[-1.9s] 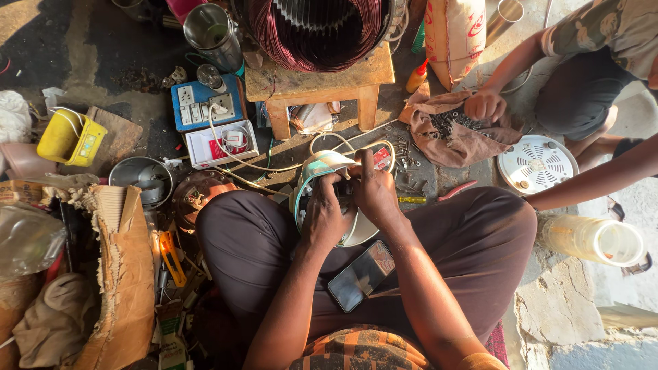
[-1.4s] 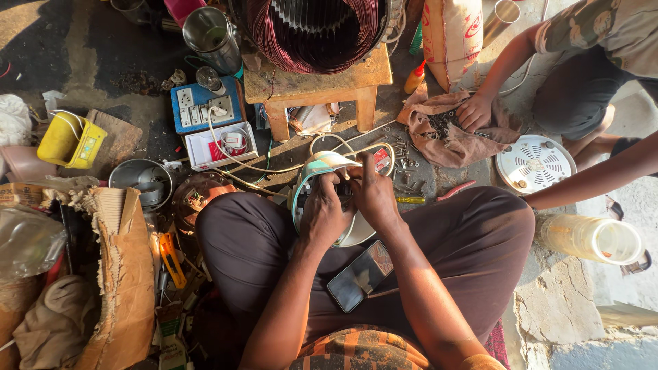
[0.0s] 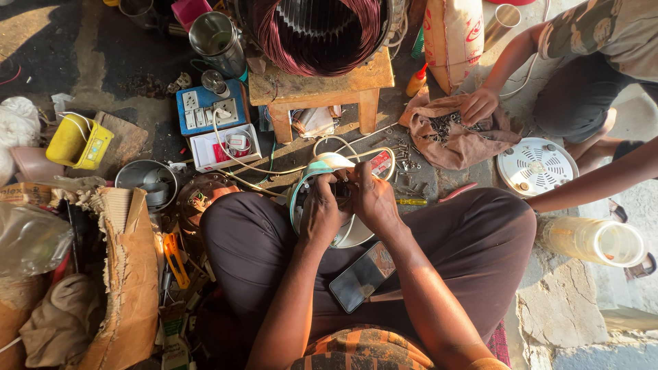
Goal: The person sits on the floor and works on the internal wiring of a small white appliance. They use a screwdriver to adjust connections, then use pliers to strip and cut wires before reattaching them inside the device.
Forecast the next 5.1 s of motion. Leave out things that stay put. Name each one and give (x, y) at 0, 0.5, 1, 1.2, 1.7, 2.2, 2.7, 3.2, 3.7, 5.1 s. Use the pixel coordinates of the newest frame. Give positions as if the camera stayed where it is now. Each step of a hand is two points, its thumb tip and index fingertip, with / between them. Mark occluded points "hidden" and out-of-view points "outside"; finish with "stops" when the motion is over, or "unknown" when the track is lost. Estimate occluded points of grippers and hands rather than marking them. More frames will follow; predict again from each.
white and teal appliance housing: (329, 198) (331, 197) (304, 168) (300, 163) stops
small piece of wire: hidden hidden hidden hidden hidden hidden hidden (373, 162) (362, 185) (364, 188)
left hand: (353, 201)/(331, 174) (354, 206)/(339, 169) (320, 165)/(284, 138) (312, 154)/(277, 130) (351, 177)/(351, 165) (321, 181)/(322, 175) (333, 184)/(333, 180) (355, 188)/(348, 172) (360, 187)/(358, 177) (363, 195)/(363, 188)
right hand: (351, 184)/(357, 172) (352, 186)/(353, 169) (404, 176)/(409, 171) (376, 206)/(384, 195) (368, 201)/(372, 197) (381, 166)/(380, 160) (363, 175)/(364, 168) (365, 160)/(370, 156) (368, 189)/(368, 174) (384, 201)/(369, 184)

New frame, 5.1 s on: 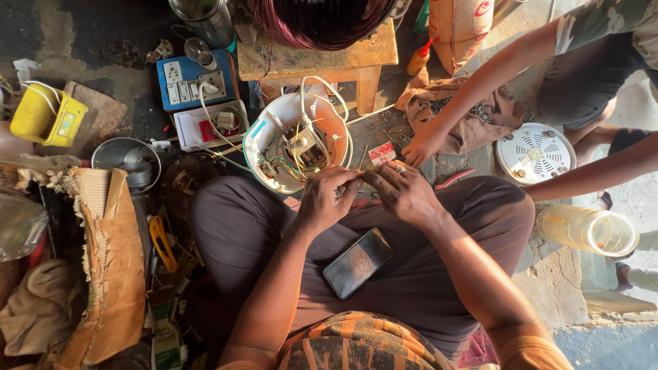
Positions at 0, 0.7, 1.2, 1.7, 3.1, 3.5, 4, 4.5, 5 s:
small piece of wire: (361, 174) (366, 179) (370, 180) (373, 191) (373, 179) (368, 182) (374, 176) (370, 184) (372, 179)
beige cloth rag: (41, 306) (41, 306) (41, 306) (41, 306) (41, 306) (41, 306) (41, 306) (62, 309) hidden
left hand: (360, 182)/(360, 174) (364, 188)/(359, 180) (369, 185)/(363, 179) (370, 193)/(367, 193) (367, 190)/(364, 177) (365, 191)/(363, 185) (15, 258)/(7, 250) (53, 260)/(52, 256) (11, 290)/(21, 295)
right hand: (381, 188)/(366, 170) (372, 188)/(371, 179) (374, 188)/(373, 179) (376, 193)/(370, 190) (377, 182)/(377, 175) (376, 190)/(374, 179) (376, 180)/(382, 163) (367, 188)/(372, 179) (370, 184)/(374, 174)

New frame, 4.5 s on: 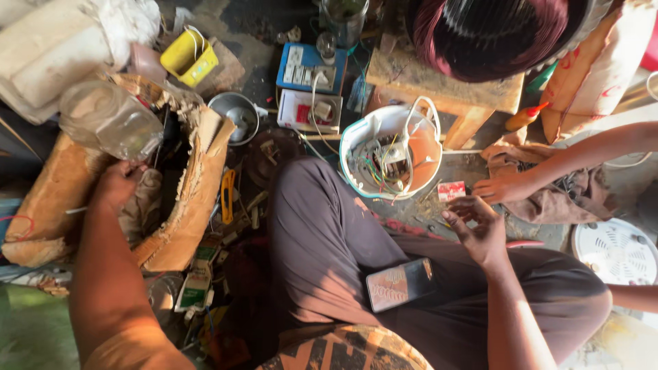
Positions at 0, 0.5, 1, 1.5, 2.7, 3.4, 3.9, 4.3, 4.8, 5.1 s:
red-handled wire stripper pliers: hidden (121, 213) (405, 238) (494, 197) (533, 193) (532, 194) (484, 194) (477, 193) stops
small piece of wire: (448, 210) (452, 206) (458, 178) (464, 144) (486, 196) (486, 197) (464, 162) (472, 164) (477, 163) (481, 163)
left hand: (151, 163)/(148, 160) (117, 173)/(120, 180) (429, 191)/(430, 192) (458, 148)/(456, 149) (482, 200)/(485, 192) (479, 203)/(479, 196) (458, 166)/(461, 163) (464, 169)/(467, 162) (470, 169)/(472, 160) (473, 168)/(478, 159)
right hand: (444, 212)/(451, 205) (449, 210)/(455, 202) (405, 235)/(437, 204) (463, 220)/(469, 234) (484, 200)/(488, 194) (488, 203)/(487, 200) (465, 216)/(480, 201) (468, 218)/(483, 195) (471, 221)/(483, 201) (465, 222)/(480, 217)

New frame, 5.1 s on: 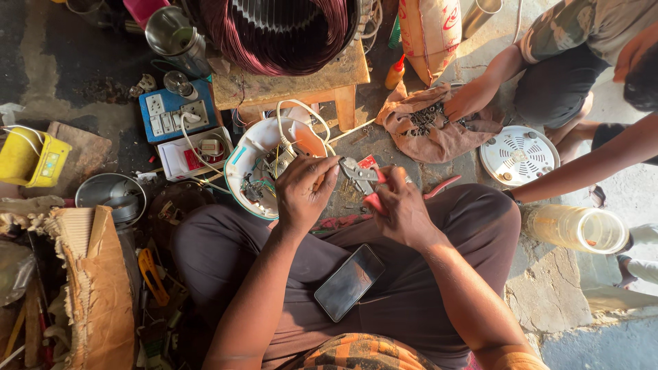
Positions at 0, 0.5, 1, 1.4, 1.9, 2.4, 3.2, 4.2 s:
right hand: (367, 208)/(378, 197) (353, 227)/(339, 200) (359, 213)/(363, 191) (354, 221)/(345, 202) (359, 217)/(358, 195) (352, 221)/(345, 208) (364, 214)/(372, 204) (367, 204)/(373, 184)

